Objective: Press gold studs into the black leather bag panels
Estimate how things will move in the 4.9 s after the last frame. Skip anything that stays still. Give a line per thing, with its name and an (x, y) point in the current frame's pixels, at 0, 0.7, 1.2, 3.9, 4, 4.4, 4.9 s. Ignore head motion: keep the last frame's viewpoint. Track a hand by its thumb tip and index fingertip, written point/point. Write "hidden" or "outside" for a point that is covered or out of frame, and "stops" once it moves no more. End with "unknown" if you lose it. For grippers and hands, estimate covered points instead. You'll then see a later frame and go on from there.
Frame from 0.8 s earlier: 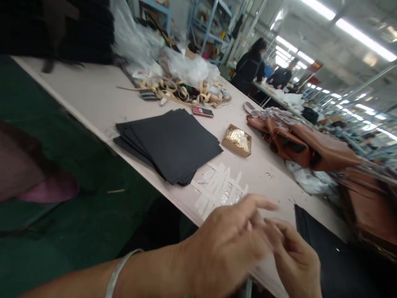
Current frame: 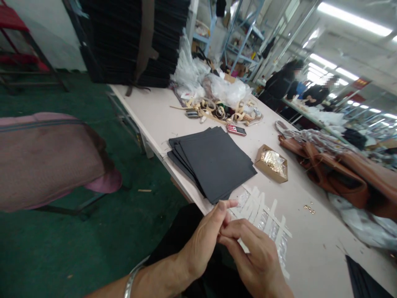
black leather panel: (217, 162) (215, 177) (216, 219) (269, 229) (274, 244) (271, 242) (267, 241)
left hand: (220, 203)/(237, 206) (198, 192)/(197, 191) (205, 218)/(202, 224) (281, 278)/(273, 266) outside/(282, 264) outside/(282, 266) outside/(282, 267)
right hand: (227, 238)/(221, 241) (224, 178)/(220, 179) (222, 213)/(219, 211) unknown

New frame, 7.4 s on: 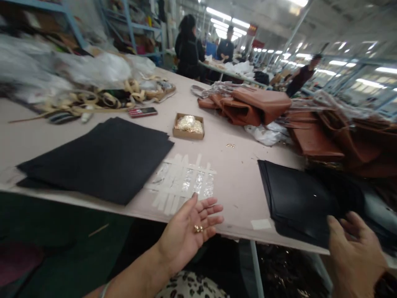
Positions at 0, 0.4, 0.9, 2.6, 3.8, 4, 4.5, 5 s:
black leather panel: (102, 159) (102, 159) (102, 159) (102, 159) (102, 159) (105, 176) (113, 213) (113, 209)
handful of gold studs: (198, 228) (182, 227) hidden hidden hidden hidden hidden hidden
left hand: (198, 194)/(214, 201) (177, 193)/(199, 194) (158, 197)/(182, 193) (106, 241)/(118, 232) (69, 220)/(86, 217) (69, 215)/(84, 209) (83, 224)/(99, 219) (78, 221)/(89, 228)
right hand: (323, 215)/(337, 212) (188, 233)/(179, 222) (177, 225)/(165, 220) (110, 234)/(105, 242) (106, 179)/(107, 182) (121, 171)/(121, 175) (123, 200)/(127, 200) (110, 204)/(116, 205)

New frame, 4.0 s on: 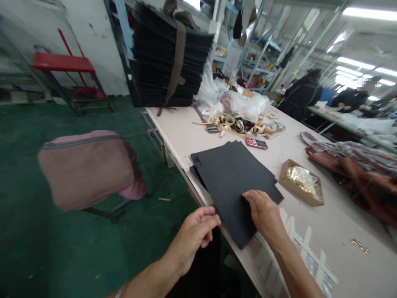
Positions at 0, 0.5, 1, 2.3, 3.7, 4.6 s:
black leather panel: (237, 192) (238, 237) (239, 233) outside (331, 287) (322, 280)
left hand: (219, 216)/(219, 212) (224, 232)/(224, 230) (223, 226)/(219, 234) outside/(355, 288) outside outside
right hand: (250, 197)/(243, 197) (248, 231)/(246, 230) (235, 223)/(233, 224) unknown

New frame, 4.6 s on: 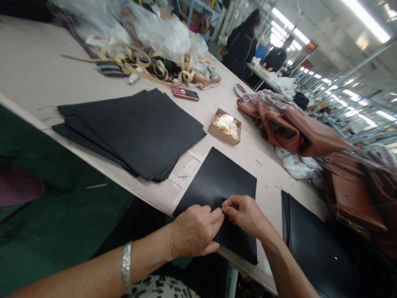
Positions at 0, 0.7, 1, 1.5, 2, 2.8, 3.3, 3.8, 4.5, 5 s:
black leather panel: (220, 199) (215, 193) (213, 188) (241, 207) (309, 240) (321, 246) stops
black leather panel: (136, 132) (136, 132) (136, 132) (136, 132) (136, 132) (136, 132) (136, 132) (147, 138) (136, 180) (132, 184)
handful of gold studs: hidden hidden hidden hidden (222, 254) hidden hidden (90, 215) hidden hidden
left hand: (217, 245)/(223, 217) (210, 233)/(225, 224) (230, 224)/(235, 223) (306, 289)/(306, 295) (229, 227)/(237, 233) (214, 240)/(219, 216) (174, 205)/(177, 194) (102, 188)/(119, 183) (99, 192)/(114, 197) (95, 188)/(101, 201)
right hand: (225, 209)/(223, 212) (223, 209)/(226, 206) (249, 269)/(242, 269) (281, 264)/(276, 251) (388, 278)/(390, 271) (214, 242)/(203, 235) (176, 219)/(173, 211) (154, 138)/(154, 139) (136, 175)/(141, 174) (118, 178)/(125, 180)

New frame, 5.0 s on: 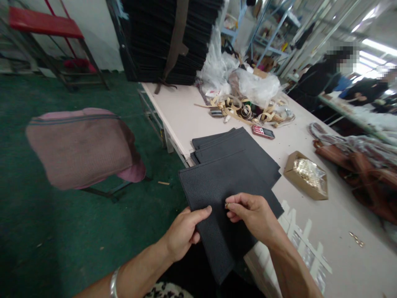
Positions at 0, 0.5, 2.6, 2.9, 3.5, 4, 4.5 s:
black leather panel: (230, 211) (228, 212) (298, 275) (300, 285) (299, 275) (298, 272) (291, 268)
left hand: (214, 208)/(210, 217) (214, 210)/(212, 222) outside outside outside outside outside
right hand: (226, 204)/(224, 205) (226, 202)/(224, 205) (365, 240)/(357, 238) (370, 242)/(361, 238) outside outside outside/(324, 295)

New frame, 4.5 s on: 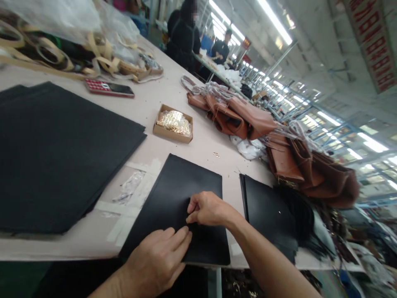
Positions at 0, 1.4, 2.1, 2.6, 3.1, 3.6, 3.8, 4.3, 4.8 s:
black leather panel: (183, 211) (269, 215) (269, 215) (269, 215) (269, 215) (269, 215) (269, 215) hidden hidden
black leather panel: (56, 153) (56, 153) (56, 153) (56, 153) (56, 153) (56, 153) (56, 153) (56, 153) (58, 248)
left hand: (181, 253)/(193, 235) (166, 239)/(189, 241) (140, 249)/(163, 234) (119, 287)/(132, 261) (105, 282)/(118, 259) (92, 270)/(111, 248) (60, 268)/(84, 247) outside outside
right hand: (189, 223)/(192, 216) (292, 216)/(290, 207) (158, 288)/(140, 292) unknown

